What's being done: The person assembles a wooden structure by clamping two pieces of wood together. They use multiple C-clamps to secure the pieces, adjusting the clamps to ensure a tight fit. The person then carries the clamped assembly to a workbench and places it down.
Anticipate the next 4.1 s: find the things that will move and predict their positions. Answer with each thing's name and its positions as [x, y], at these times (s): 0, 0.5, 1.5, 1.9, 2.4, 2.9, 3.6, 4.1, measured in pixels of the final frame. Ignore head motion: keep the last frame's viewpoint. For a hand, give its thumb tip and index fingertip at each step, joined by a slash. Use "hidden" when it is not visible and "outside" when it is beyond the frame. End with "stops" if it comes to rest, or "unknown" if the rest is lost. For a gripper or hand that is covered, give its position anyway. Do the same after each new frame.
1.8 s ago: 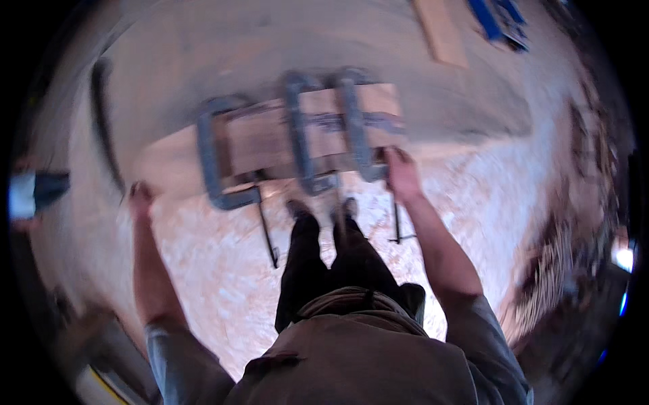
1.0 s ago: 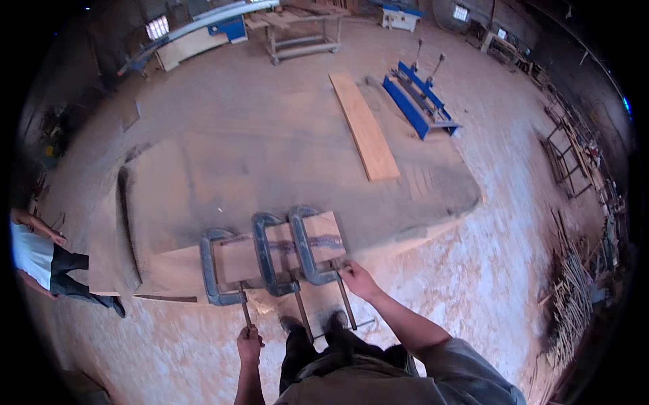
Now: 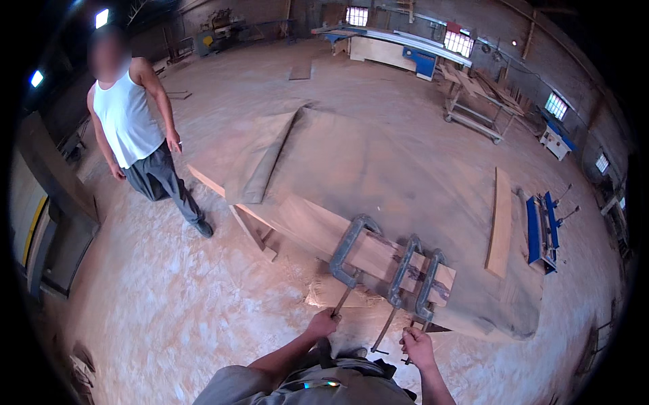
left hand: [339, 316]/[336, 315] [341, 317]/[337, 317] [331, 321]/[324, 318] [348, 338]/[341, 333] [374, 312]/[366, 301] [348, 341]/[341, 334] [369, 339]/[361, 334] [385, 332]/[374, 330]
right hand: [405, 333]/[401, 333] [398, 345]/[397, 343] [405, 360]/[406, 366] [412, 352]/[409, 365] [424, 341]/[408, 346] [414, 338]/[412, 344] [417, 331]/[412, 345] [409, 334]/[410, 345]

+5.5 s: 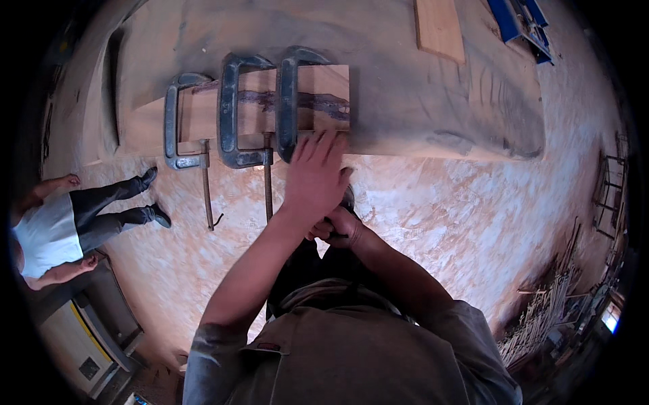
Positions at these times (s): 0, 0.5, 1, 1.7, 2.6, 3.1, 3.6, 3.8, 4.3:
wooden board assembly with three C-clamps: [215, 109] [215, 109] [215, 109] [215, 109] [215, 109] [215, 109] [215, 109] [215, 109] [236, 102]
large dusty gray cloth cover: [264, 25] [264, 25] [264, 25] [264, 25] [264, 25] [264, 25] [264, 25] [254, 16] [198, 29]
left hand: [341, 168]/[333, 135] [274, 207]/[277, 201] [276, 204]/[282, 201] [276, 205]/[283, 202] [277, 206]/[283, 203] [265, 191]/[264, 183] [150, 176]/[150, 175] [113, 172]/[109, 177] [93, 165]/[94, 165]
right hand: [314, 202]/[327, 222] [317, 203]/[329, 225] [318, 201]/[317, 217] [320, 204]/[322, 218] [320, 208]/[322, 219] [332, 204]/[330, 215] [344, 191]/[336, 202] [353, 191]/[346, 200] [387, 187]/[386, 197]

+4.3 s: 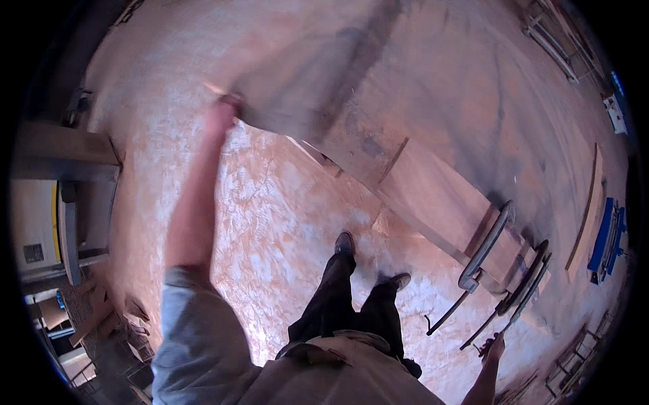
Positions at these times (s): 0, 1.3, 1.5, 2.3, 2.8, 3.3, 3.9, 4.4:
wooden board assembly with three C-clamps: [487, 231] [473, 236] [468, 234] [508, 257] [485, 239] [481, 227] [457, 205] [398, 159]
large dusty gray cloth cover: [487, 116] [534, 183] stops
left hand: [226, 105]/[224, 104] [362, 169]/[358, 164] [367, 167]/[363, 164] [404, 164]/[403, 172] [383, 149]/[377, 155] [377, 133]/[369, 138] [368, 117]/[365, 120] [366, 115]/[353, 119]
right hand: [504, 328]/[495, 330] [518, 313]/[505, 313] [518, 306]/[504, 311] [530, 330]/[517, 339] [523, 326]/[512, 333] [517, 329]/[505, 332] [506, 338]/[497, 337] [546, 346]/[545, 338]

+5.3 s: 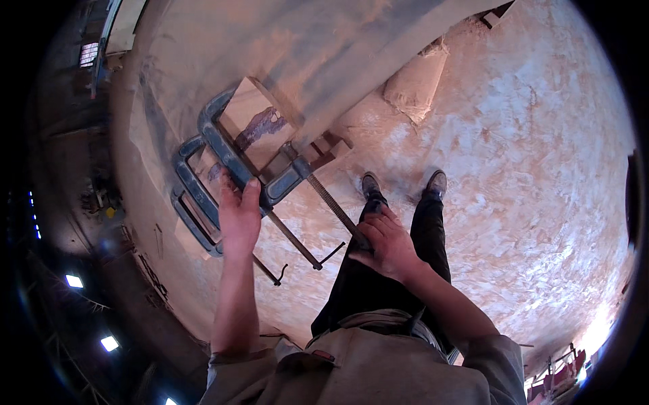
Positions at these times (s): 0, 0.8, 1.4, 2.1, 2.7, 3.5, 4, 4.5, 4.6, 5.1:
wooden board assembly with three C-clamps: [213, 177] [213, 168] [208, 189] [216, 191] [220, 193] [238, 175] [227, 190] stops
left hand: [250, 182]/[229, 167] [254, 174]/[224, 167] [259, 172]/[225, 166] [272, 161]/[246, 158] [271, 166]/[267, 158] [216, 245]/[207, 232] [202, 244]/[204, 242] stops
right hand: [358, 248]/[365, 224] [347, 247]/[359, 252] [362, 236]/[359, 251] [384, 211]/[376, 228] [383, 220]/[371, 233] [395, 202]/[380, 210] [369, 178]/[369, 183] [360, 183]/[367, 194] [360, 182]/[368, 193] [372, 196]/[379, 204]

